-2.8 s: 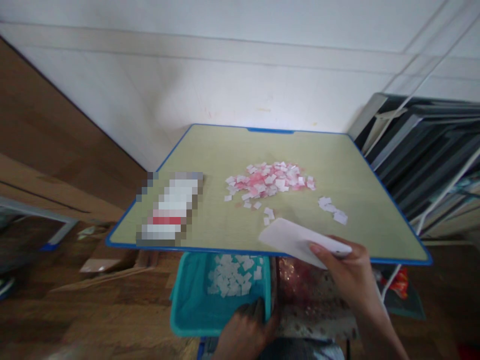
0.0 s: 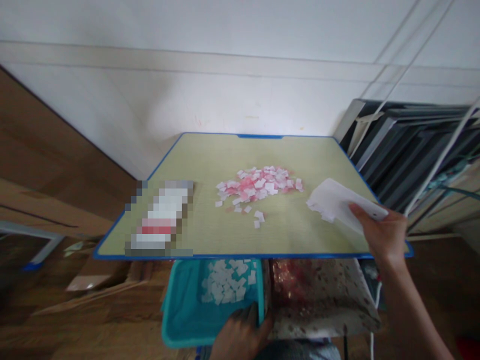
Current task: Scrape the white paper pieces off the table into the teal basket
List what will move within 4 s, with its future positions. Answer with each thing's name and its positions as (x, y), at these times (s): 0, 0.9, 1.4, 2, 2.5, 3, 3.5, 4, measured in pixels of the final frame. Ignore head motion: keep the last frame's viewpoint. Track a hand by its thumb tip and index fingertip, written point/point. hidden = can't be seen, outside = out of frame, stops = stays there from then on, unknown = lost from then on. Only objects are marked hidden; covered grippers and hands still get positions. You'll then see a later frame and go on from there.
white plastic scraper: hidden (302, 236) (302, 217) (297, 218) (303, 219) (285, 230) (272, 216) (255, 224)
small bunch of white paper pieces: hidden (280, 237) (275, 238) (275, 238) (275, 238) (256, 236) (234, 237) (234, 237)

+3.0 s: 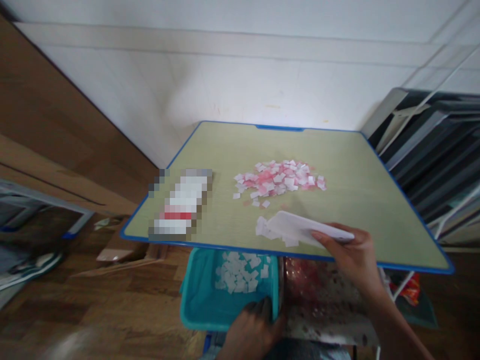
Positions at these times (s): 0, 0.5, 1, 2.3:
white plastic scraper: (307, 229) (294, 213) (276, 220) (267, 226)
small bunch of white paper pieces: (275, 232) (252, 230) (252, 230) (237, 246)
right hand: (313, 234)/(309, 235) (299, 218)/(299, 220) (281, 225)/(278, 228) (274, 227)/(271, 230)

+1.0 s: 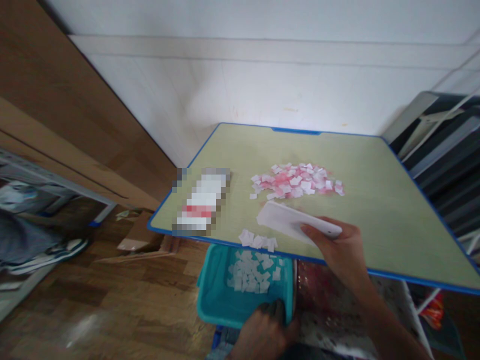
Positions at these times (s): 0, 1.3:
white plastic scraper: (295, 222) (286, 227)

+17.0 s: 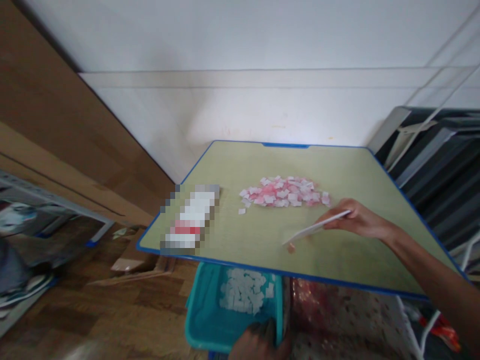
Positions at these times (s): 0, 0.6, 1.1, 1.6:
white plastic scraper: (317, 227) (310, 206) (321, 232) (328, 247)
right hand: (325, 228)/(316, 227) (319, 207)/(315, 206) (329, 232)/(326, 231) (338, 248)/(336, 249)

